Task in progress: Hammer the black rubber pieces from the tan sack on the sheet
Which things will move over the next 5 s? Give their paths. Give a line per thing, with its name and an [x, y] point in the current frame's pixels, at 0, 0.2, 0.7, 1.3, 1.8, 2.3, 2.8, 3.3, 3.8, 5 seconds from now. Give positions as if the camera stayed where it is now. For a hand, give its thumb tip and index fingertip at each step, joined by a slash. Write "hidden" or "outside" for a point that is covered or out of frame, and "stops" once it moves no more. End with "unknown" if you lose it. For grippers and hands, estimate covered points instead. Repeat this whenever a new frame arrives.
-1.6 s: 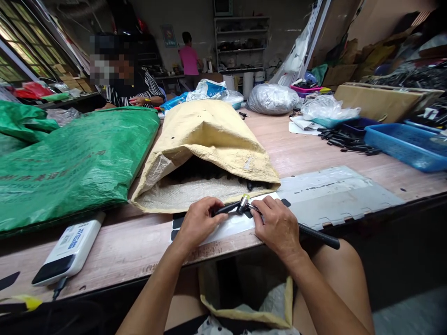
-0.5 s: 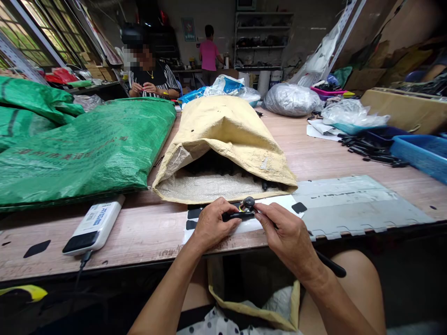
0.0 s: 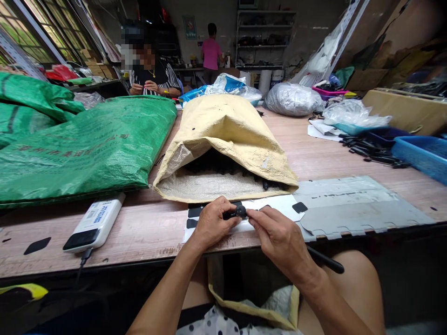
small hammer with black handle: [242, 212] [253, 202] [263, 199] [265, 204] [266, 203] [265, 203] [265, 203] [265, 203] [268, 198] [265, 196]
black rubber piece: [231, 215] [239, 213] [240, 212] [241, 212] [275, 275] hidden hidden hidden hidden hidden
black rubber piece: [265, 185] [265, 185] [265, 185] [265, 185] [265, 185] [265, 185] [261, 183] [239, 196] [241, 215] [241, 212]
left hand: [239, 218]/[241, 217] [239, 218]/[242, 213] [240, 216]/[241, 214] [238, 211]/[241, 214] [262, 268]/[262, 273] unknown
right hand: [257, 220]/[247, 211] [264, 216]/[255, 203] [276, 208]/[269, 199] [277, 210]/[274, 204] [276, 210]/[274, 204] [277, 210]/[274, 204] [276, 209]/[274, 204] [276, 210]/[274, 205] [280, 207]/[275, 198] [277, 207]/[268, 195]

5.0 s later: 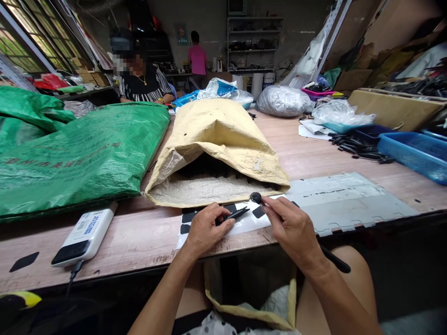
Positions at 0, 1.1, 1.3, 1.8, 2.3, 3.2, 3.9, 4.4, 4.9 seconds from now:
black rubber piece: [234, 215] [246, 233] hidden hidden hidden hidden hidden hidden hidden
black rubber piece: hidden hidden hidden hidden hidden hidden hidden [241, 194] [235, 207]
bunch of black rubber pieces: hidden hidden hidden hidden [271, 175] hidden [241, 181] [217, 184] [217, 184]
left hand: [232, 219]/[231, 218] [242, 239]/[243, 240] [249, 290]/[252, 292] [264, 285]/[263, 286] [262, 169]/[270, 157] unknown
right hand: [268, 209]/[259, 197] [270, 208]/[267, 201] stops

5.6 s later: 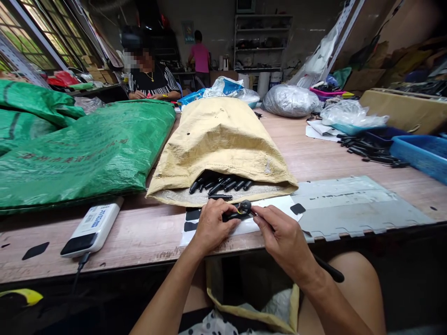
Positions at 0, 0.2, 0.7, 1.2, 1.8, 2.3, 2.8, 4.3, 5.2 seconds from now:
small hammer with black handle: [246, 207] [242, 209] [247, 209] [262, 200] [262, 199] [262, 199] [263, 199] [256, 199] [251, 208]
black rubber piece: [234, 215] [233, 217] [234, 215] [239, 213] [240, 213] [270, 278] hidden hidden hidden
black rubber piece: [220, 197] [220, 197] [220, 197] [220, 197] [220, 197] [220, 197] [220, 197] [240, 215] [238, 214]
left hand: [238, 220]/[238, 214] [239, 219]/[237, 216] [237, 220]/[239, 214] [236, 217]/[238, 212] [237, 212]/[238, 213] [260, 274]/[260, 280] [241, 280]/[244, 268] [241, 222]/[239, 215] [239, 219]/[239, 214]
right hand: [259, 218]/[250, 208] [255, 221]/[245, 209] [263, 218]/[254, 208] [275, 207]/[270, 199] [275, 207]/[270, 200] [275, 207]/[270, 200] [275, 207]/[271, 200] [268, 210]/[261, 201] [265, 218]/[256, 210]

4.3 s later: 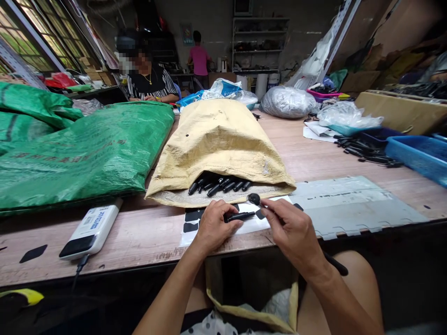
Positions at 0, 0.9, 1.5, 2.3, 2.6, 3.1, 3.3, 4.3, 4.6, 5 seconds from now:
small hammer with black handle: [255, 199] [249, 208] [265, 198] [265, 198] [265, 199] [265, 198] [265, 198] [267, 195] [258, 199] [238, 207]
black rubber piece: [239, 216] [237, 215] [238, 215] [249, 282] hidden hidden hidden hidden hidden hidden
black rubber piece: hidden hidden [214, 189] [214, 189] [214, 189] [217, 186] [217, 187] [236, 215] [236, 215] [231, 216]
left hand: [240, 222]/[238, 216] [238, 220]/[238, 215] [236, 221]/[236, 214] [249, 293]/[251, 286] [252, 292]/[253, 278] [217, 190]/[214, 187] [216, 191]/[213, 189] [234, 221]/[237, 213] [234, 220]/[237, 214] [235, 219]/[235, 220]
right hand: [266, 210]/[260, 201] [264, 218]/[255, 210] [278, 205]/[274, 199] [278, 206]/[274, 199] [277, 205]/[273, 199] [277, 205]/[273, 199] [276, 205]/[273, 199] [280, 202]/[276, 195] [269, 211]/[262, 201] [251, 219]/[240, 208]

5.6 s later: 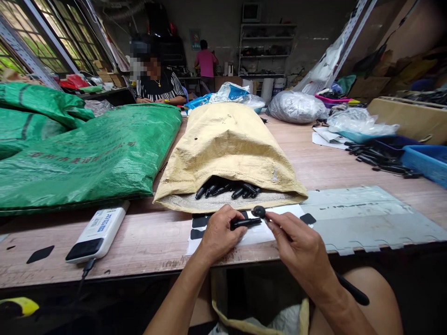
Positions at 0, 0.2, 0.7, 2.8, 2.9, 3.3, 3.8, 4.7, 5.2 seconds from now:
small hammer with black handle: [259, 212] [275, 202] [274, 204] [275, 204] [275, 203] [275, 203] [275, 203] [274, 202] [263, 211]
black rubber piece: [201, 191] [201, 191] [201, 191] [201, 191] [201, 191] [201, 191] [217, 200] [250, 223] [249, 224]
right hand: [274, 225]/[264, 214] [288, 210]/[283, 202] [287, 212]/[282, 205] [286, 212]/[283, 205] [287, 212]/[283, 205] [287, 211]/[283, 204] [287, 211]/[283, 205] [285, 209]/[281, 203] [274, 220]/[264, 210]

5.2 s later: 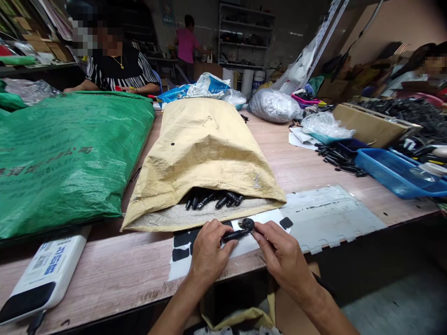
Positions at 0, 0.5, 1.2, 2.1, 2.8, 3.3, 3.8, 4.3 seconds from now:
small hammer with black handle: [248, 225] [239, 228] [250, 221] [260, 210] stops
black rubber piece: hidden hidden hidden hidden hidden hidden [229, 193] [231, 231]
right hand: [259, 235]/[250, 224] [252, 242]/[241, 227] [260, 232]/[253, 219] [269, 217]/[266, 210] stops

